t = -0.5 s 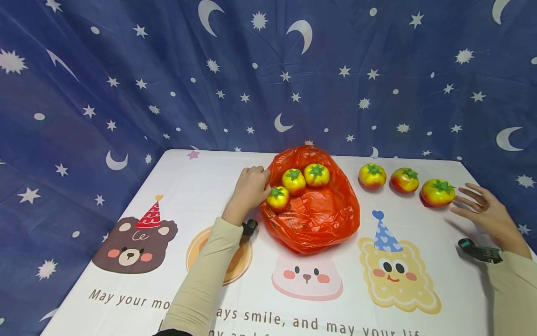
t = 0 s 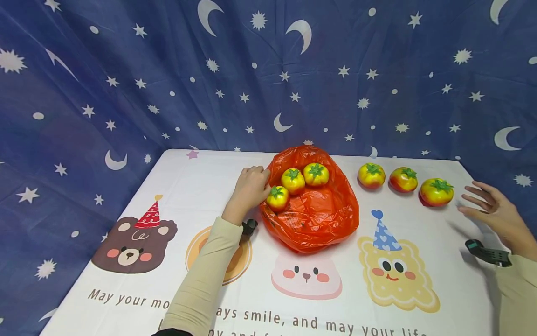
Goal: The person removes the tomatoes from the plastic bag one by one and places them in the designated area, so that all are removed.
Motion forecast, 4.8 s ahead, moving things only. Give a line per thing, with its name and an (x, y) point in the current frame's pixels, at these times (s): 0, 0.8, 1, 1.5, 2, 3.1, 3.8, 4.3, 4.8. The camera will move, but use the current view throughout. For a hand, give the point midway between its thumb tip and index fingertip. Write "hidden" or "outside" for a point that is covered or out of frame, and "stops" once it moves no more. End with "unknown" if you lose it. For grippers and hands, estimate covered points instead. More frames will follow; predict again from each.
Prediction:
right hand: (464, 195) (448, 180) (439, 178) (418, 171) (394, 165) (348, 159) (329, 165) (322, 166) (320, 170)

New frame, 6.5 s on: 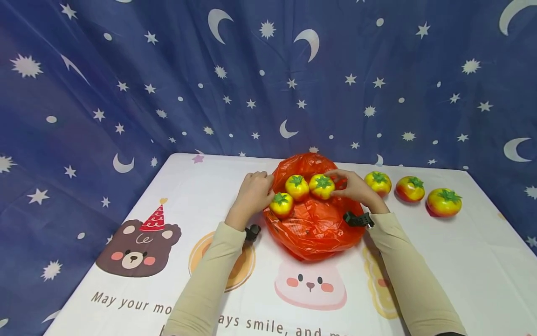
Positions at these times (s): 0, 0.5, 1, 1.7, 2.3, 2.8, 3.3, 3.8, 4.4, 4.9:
yellow-red tomato: (321, 187) (322, 187) (322, 188) (322, 188) (322, 189) (322, 190) (322, 191) (324, 190) (328, 187) (333, 185)

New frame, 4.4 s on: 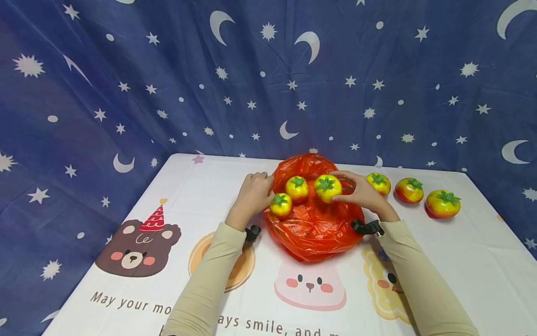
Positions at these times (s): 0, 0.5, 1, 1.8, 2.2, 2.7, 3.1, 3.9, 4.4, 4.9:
yellow-red tomato: (328, 188) (332, 186) (337, 182) (348, 184) (354, 184) (364, 185) (376, 186) (395, 186) (405, 188) (404, 191)
right hand: (330, 186) (335, 184) (339, 181) (352, 183) (358, 184) (369, 184) (380, 185) (400, 186) (409, 187) (408, 191)

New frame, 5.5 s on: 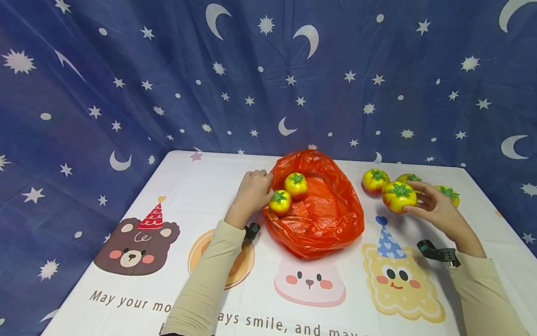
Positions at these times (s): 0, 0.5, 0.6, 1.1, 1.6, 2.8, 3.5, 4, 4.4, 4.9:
yellow-red tomato: (399, 197) (394, 202) (393, 202) (389, 202) (386, 204) stops
right hand: (404, 195) (398, 200) (396, 201) (393, 200) (391, 201) (390, 203) (392, 203) (391, 203) (394, 203) (399, 202)

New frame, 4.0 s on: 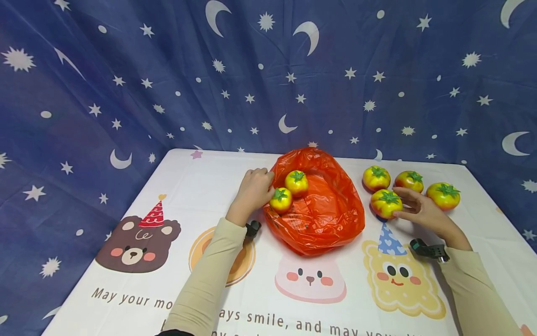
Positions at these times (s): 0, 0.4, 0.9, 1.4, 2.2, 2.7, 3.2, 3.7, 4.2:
right hand: (392, 200) (394, 200) (400, 199) (405, 193) (396, 170) (368, 168) (341, 169) (325, 169) (315, 170)

